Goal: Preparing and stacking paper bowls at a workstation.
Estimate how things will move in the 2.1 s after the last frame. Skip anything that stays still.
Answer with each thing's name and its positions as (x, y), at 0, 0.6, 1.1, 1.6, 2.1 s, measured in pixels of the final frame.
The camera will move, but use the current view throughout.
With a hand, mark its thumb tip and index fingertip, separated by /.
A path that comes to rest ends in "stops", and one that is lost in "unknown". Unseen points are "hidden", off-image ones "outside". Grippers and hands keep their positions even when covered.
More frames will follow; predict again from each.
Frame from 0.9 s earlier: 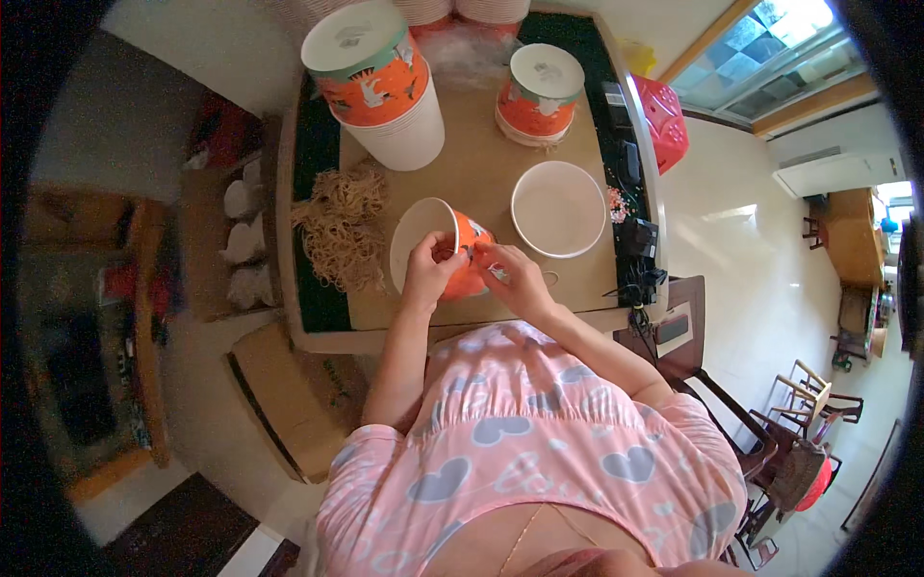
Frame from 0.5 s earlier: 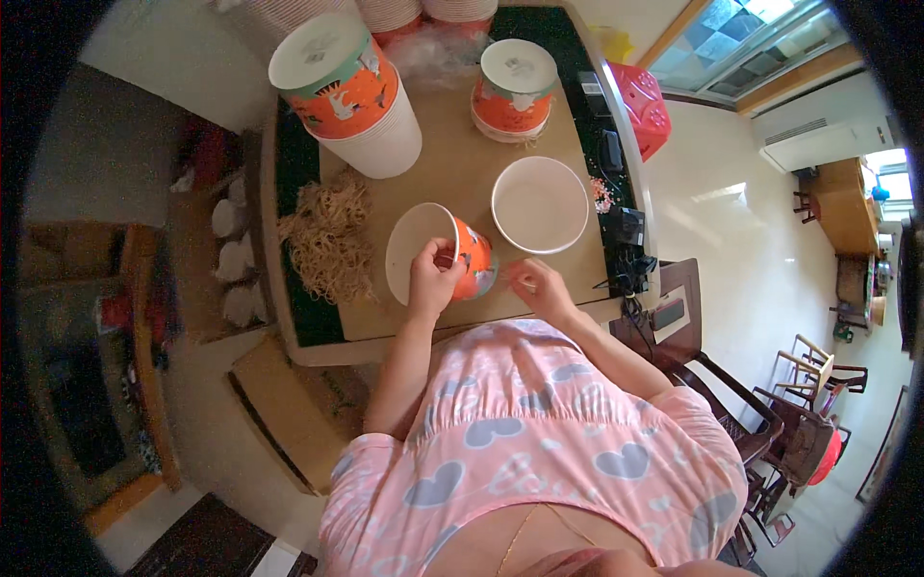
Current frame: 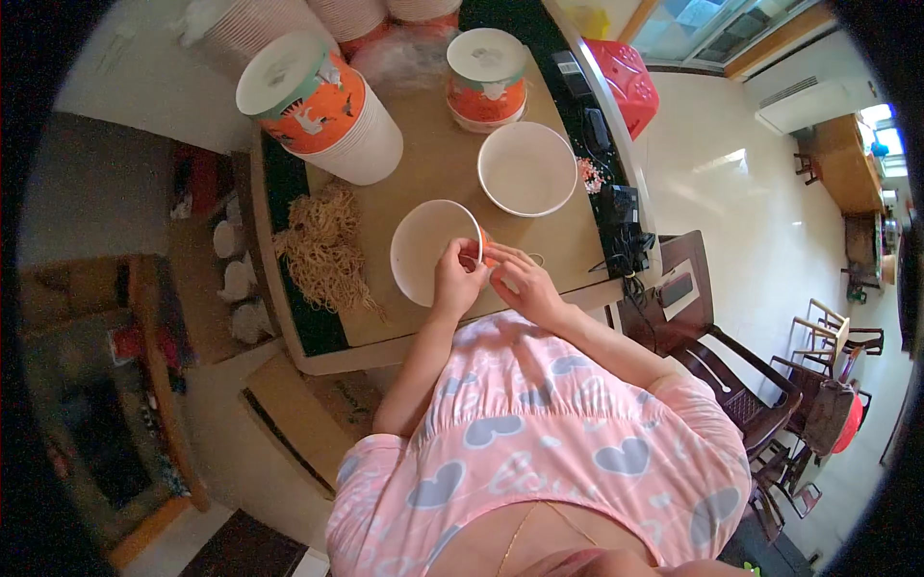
orange patterned paper bowl with white interior: (439, 252) (437, 255) (444, 252) (457, 250) (461, 253)
left hand: (481, 263)/(474, 249) (482, 269)/(477, 250) (488, 255)/(488, 251) (490, 246)/(498, 250) (483, 251)/(485, 257)
right hand: (495, 284)/(498, 275) (492, 257)/(492, 247) (501, 257)/(500, 248) (478, 314)/(466, 305) (499, 266)/(494, 258)

